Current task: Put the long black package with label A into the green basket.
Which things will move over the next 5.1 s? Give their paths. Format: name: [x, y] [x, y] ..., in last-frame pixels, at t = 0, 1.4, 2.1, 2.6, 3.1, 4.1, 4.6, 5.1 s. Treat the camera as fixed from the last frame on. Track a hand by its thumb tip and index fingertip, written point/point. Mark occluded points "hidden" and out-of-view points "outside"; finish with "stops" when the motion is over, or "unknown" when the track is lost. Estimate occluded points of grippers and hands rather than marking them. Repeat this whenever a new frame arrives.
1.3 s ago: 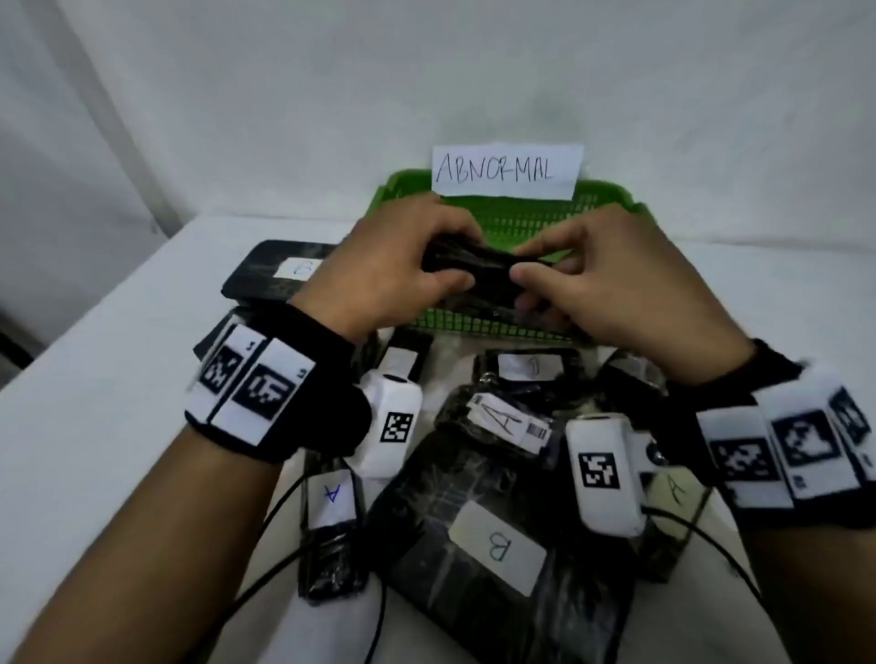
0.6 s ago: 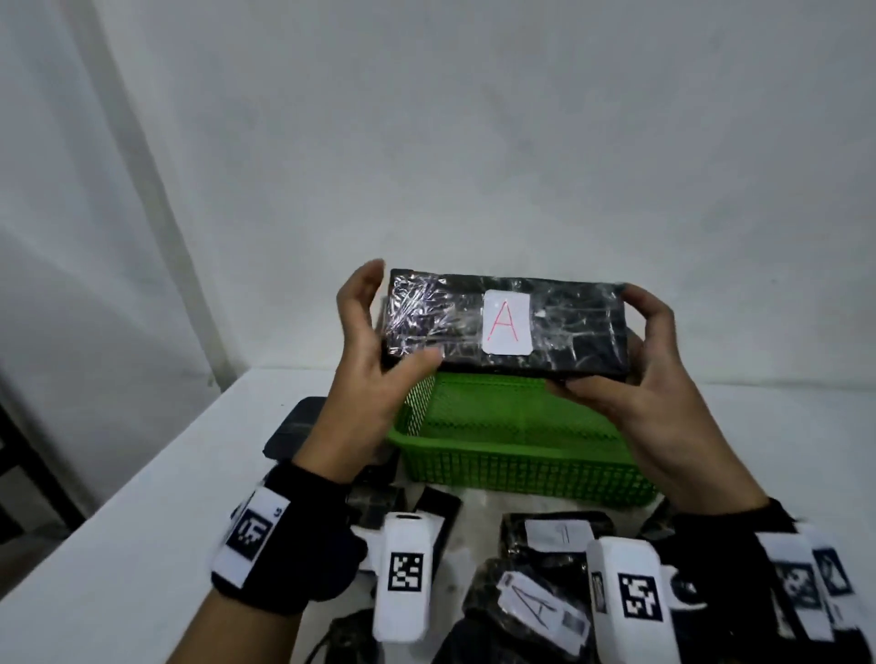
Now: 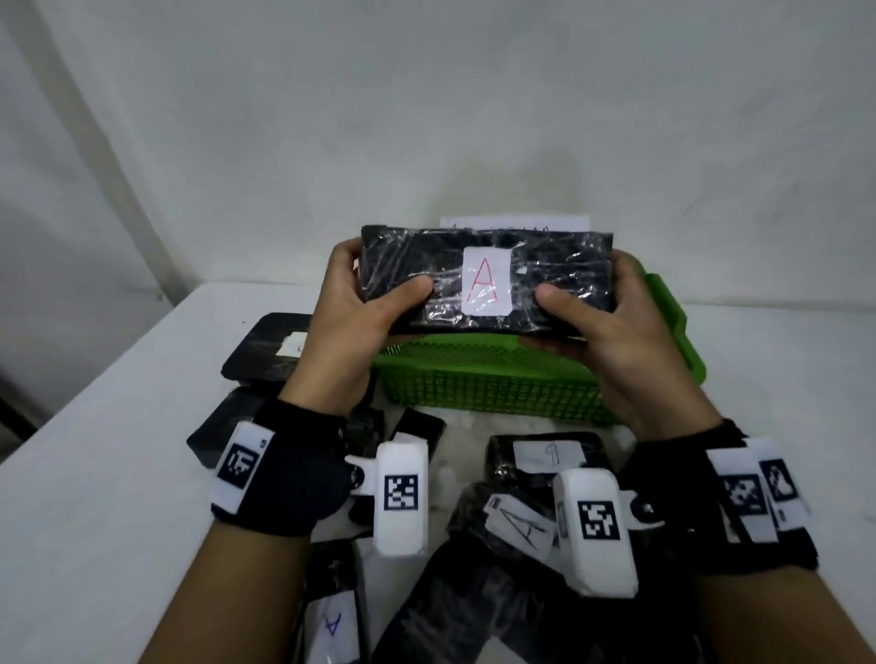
long black package with red A label: [487, 281] [515, 272] [508, 285] [466, 305] [492, 282] [486, 291] [474, 268] [483, 276]
left hand: [423, 278]/[387, 244] [448, 260]/[417, 235] [447, 289]/[407, 244] [391, 248]/[399, 263] [438, 274]/[410, 255] [430, 294]/[385, 246] [414, 250]/[384, 239] [423, 272]/[386, 230]
right hand: [541, 290]/[568, 251] [564, 270]/[594, 238] [549, 289]/[589, 254] [517, 291]/[533, 284] [525, 288]/[593, 266] [525, 290]/[571, 233] [532, 252]/[562, 226] [531, 275]/[580, 268]

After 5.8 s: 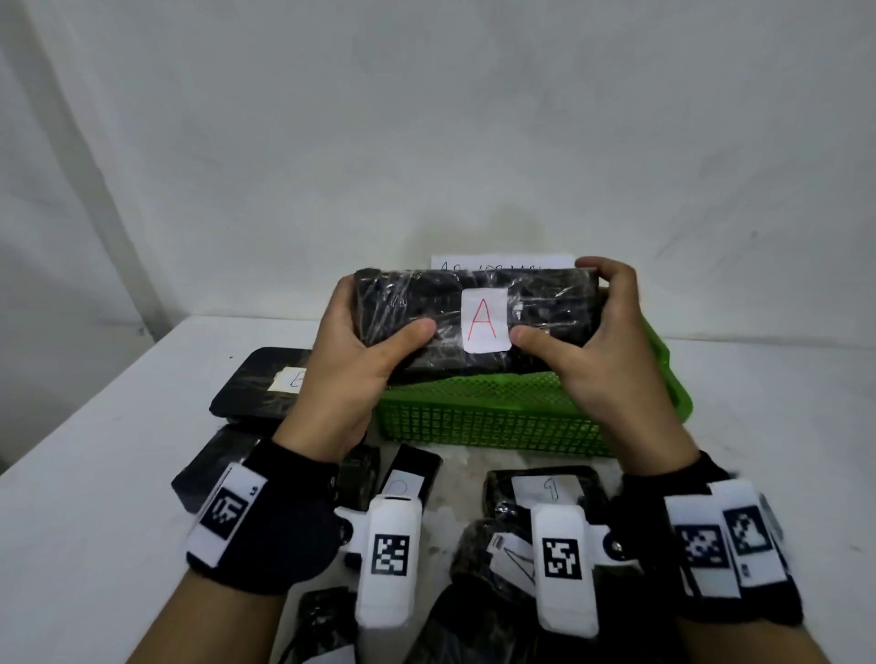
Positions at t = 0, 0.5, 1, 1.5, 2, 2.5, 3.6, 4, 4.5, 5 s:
long black package with red A label: [479, 322] [479, 331] [515, 335] [478, 291] [528, 299] [539, 297] [468, 338] [481, 308] [514, 325] [526, 280]
left hand: [435, 324]/[401, 284] [485, 319]/[475, 269] [425, 287]/[487, 284] [487, 350]/[467, 299] [510, 403]/[498, 310] [500, 411]/[500, 307] [444, 286]/[460, 281] [484, 373]/[462, 262] [506, 406]/[493, 278] [479, 372]/[491, 240]
right hand: [508, 332]/[577, 261] [453, 382]/[489, 262] [499, 350]/[508, 281] [515, 321]/[531, 227] [506, 338]/[542, 257] [509, 340]/[522, 261] [458, 365]/[459, 309] [514, 296]/[544, 226] [507, 328]/[530, 254] [591, 248]/[531, 225]

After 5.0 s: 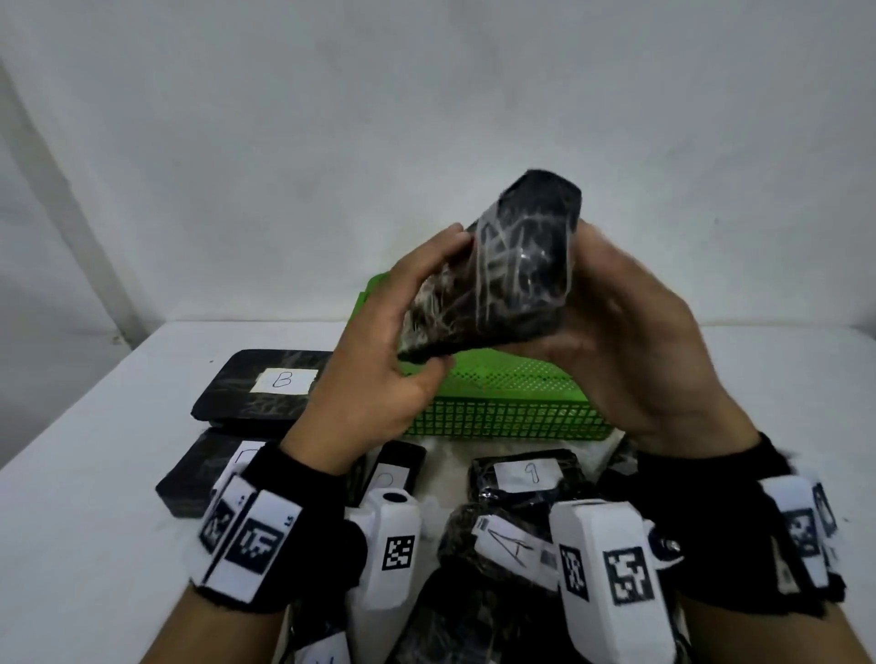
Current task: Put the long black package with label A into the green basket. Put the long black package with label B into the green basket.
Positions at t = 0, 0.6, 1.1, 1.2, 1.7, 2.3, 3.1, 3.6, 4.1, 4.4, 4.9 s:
long black package with red A label: [493, 271] [478, 298] [410, 268] [407, 274] [444, 284] [451, 235] [448, 324] [449, 334] stops
long black package with B label: [249, 474] [249, 474] [249, 474] [249, 474] [249, 474] [249, 474] [249, 474] [249, 474] [249, 474] [251, 487] [286, 473]
left hand: [455, 362]/[461, 235] [472, 359]/[460, 257] [382, 283]/[380, 254] [376, 286]/[379, 258] [349, 278]/[310, 240] [373, 238]/[355, 261] [399, 297]/[387, 304] [400, 266]/[387, 280] [195, 425]/[195, 436] [198, 476]/[180, 457] [237, 452]/[228, 464]
right hand: [549, 239]/[497, 219] [503, 285]/[493, 259] [475, 315]/[479, 297] [472, 317]/[478, 307] [499, 306]/[516, 274] [489, 237]/[522, 204] [475, 300]/[489, 304] [462, 247]/[477, 258] [249, 475]/[289, 424] [298, 527]/[297, 442] [303, 525]/[313, 430]

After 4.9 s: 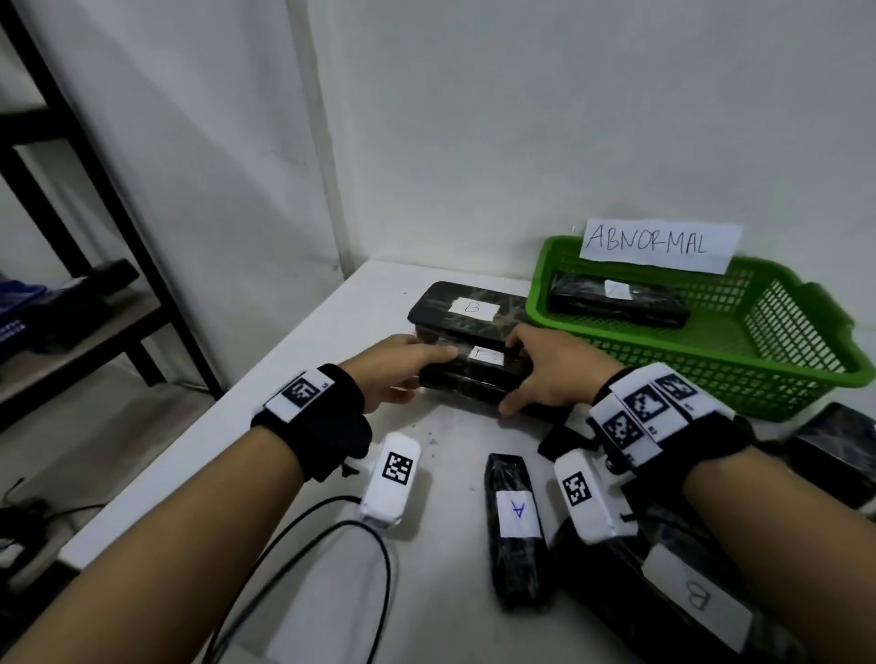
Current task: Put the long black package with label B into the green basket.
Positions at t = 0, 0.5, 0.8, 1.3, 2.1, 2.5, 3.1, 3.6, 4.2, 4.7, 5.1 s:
long black package with B label: [490, 374] [522, 237] [674, 198] [705, 257] [675, 277] [671, 287] [670, 289] [668, 296] [707, 267] [695, 284] [689, 284]
left hand: [457, 350]/[446, 359] [448, 242]/[451, 219] [595, 202]/[584, 176] [658, 248]/[629, 218] [640, 264]/[603, 242] [639, 269]/[607, 249] [617, 250]/[617, 239] [627, 256]/[621, 256] [620, 224]/[623, 246] [652, 278]/[604, 240] [650, 278]/[606, 236]
right hand: [497, 416]/[503, 351] [557, 249]/[600, 173] [748, 195]/[797, 132] [755, 264]/[768, 245] [716, 278]/[730, 261] [709, 284]/[724, 269] [759, 252]/[734, 256] [720, 263]/[711, 267] [779, 250]/[790, 244] [727, 285]/[748, 256] [725, 280]/[756, 250]

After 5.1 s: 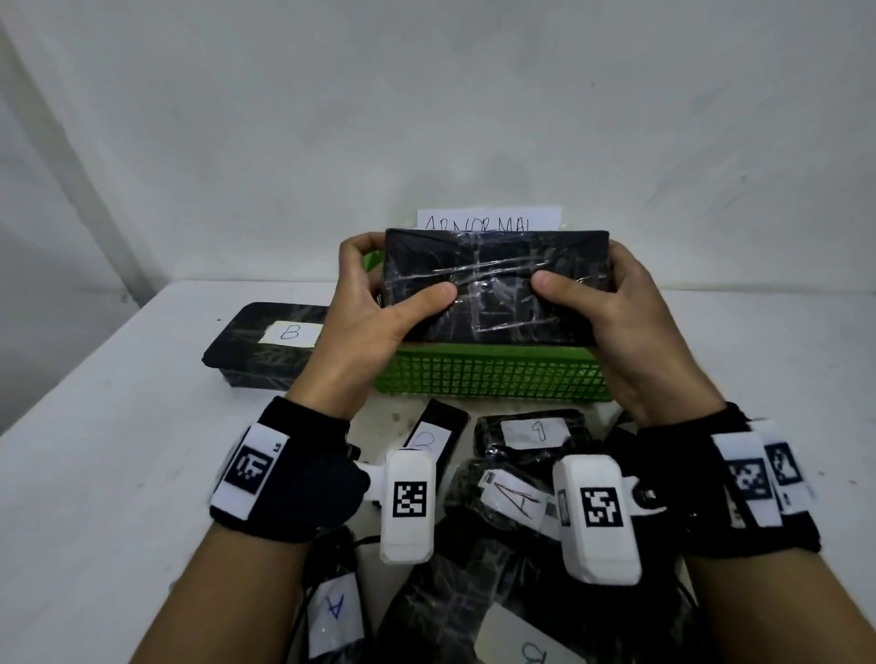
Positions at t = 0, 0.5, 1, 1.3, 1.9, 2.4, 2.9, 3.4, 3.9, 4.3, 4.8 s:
long black package with B label: [495, 286] [498, 276] [478, 278] [480, 267] [503, 257] [535, 241] [533, 292] [529, 257] [573, 297] [558, 292] [578, 231]
left hand: [451, 286]/[401, 238] [470, 288]/[424, 263] [413, 243]/[394, 233] [434, 271]/[398, 226] [425, 249]/[409, 211] [517, 291]/[474, 202] [479, 250]/[497, 251] [485, 250]/[491, 259] [537, 380]/[534, 282] [527, 368]/[522, 249] [511, 335]/[542, 210]
right hand: [525, 280]/[556, 240] [530, 275]/[554, 229] [504, 277]/[545, 248] [529, 260]/[574, 180] [556, 259]/[599, 203] [593, 224]/[611, 147] [538, 322]/[522, 233] [522, 322]/[525, 228] [572, 277]/[594, 219] [536, 290]/[597, 180] [660, 210]/[565, 190]

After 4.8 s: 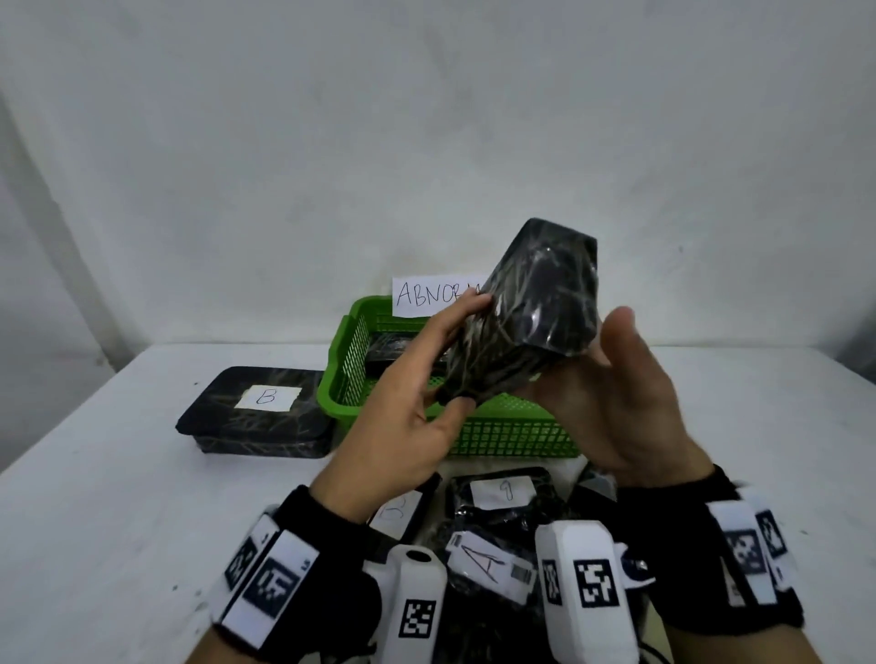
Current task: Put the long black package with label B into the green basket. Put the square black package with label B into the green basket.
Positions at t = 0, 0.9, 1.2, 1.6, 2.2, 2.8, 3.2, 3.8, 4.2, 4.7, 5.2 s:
long black package with B label: [520, 312] [484, 321] [510, 336] [527, 345] [487, 321] [456, 343] [351, 346] [124, 541] [155, 533] stops
squarish rounded black package with B label: [264, 409] [264, 409] [264, 409] [264, 409] [264, 409] [264, 409] [264, 409] [264, 409] [252, 403] [240, 383] [258, 316]
left hand: [471, 401]/[489, 294] [419, 355]/[464, 320] [467, 417]/[471, 341] [469, 426]/[484, 350] [457, 398]/[456, 311] [420, 403]/[430, 324] [309, 323]/[303, 300] [84, 475]/[83, 494] [128, 469]/[111, 463] [86, 385]/[113, 414] [188, 324]/[167, 272]
right hand: [566, 311]/[512, 274] [452, 397]/[470, 305] [517, 312]/[561, 261] [504, 334]/[565, 273] [503, 330]/[494, 267] [454, 343]/[476, 290] [382, 339]/[395, 263] [105, 517]/[122, 522] [200, 466]/[218, 393] [198, 429]/[242, 349] [247, 319]/[299, 259]

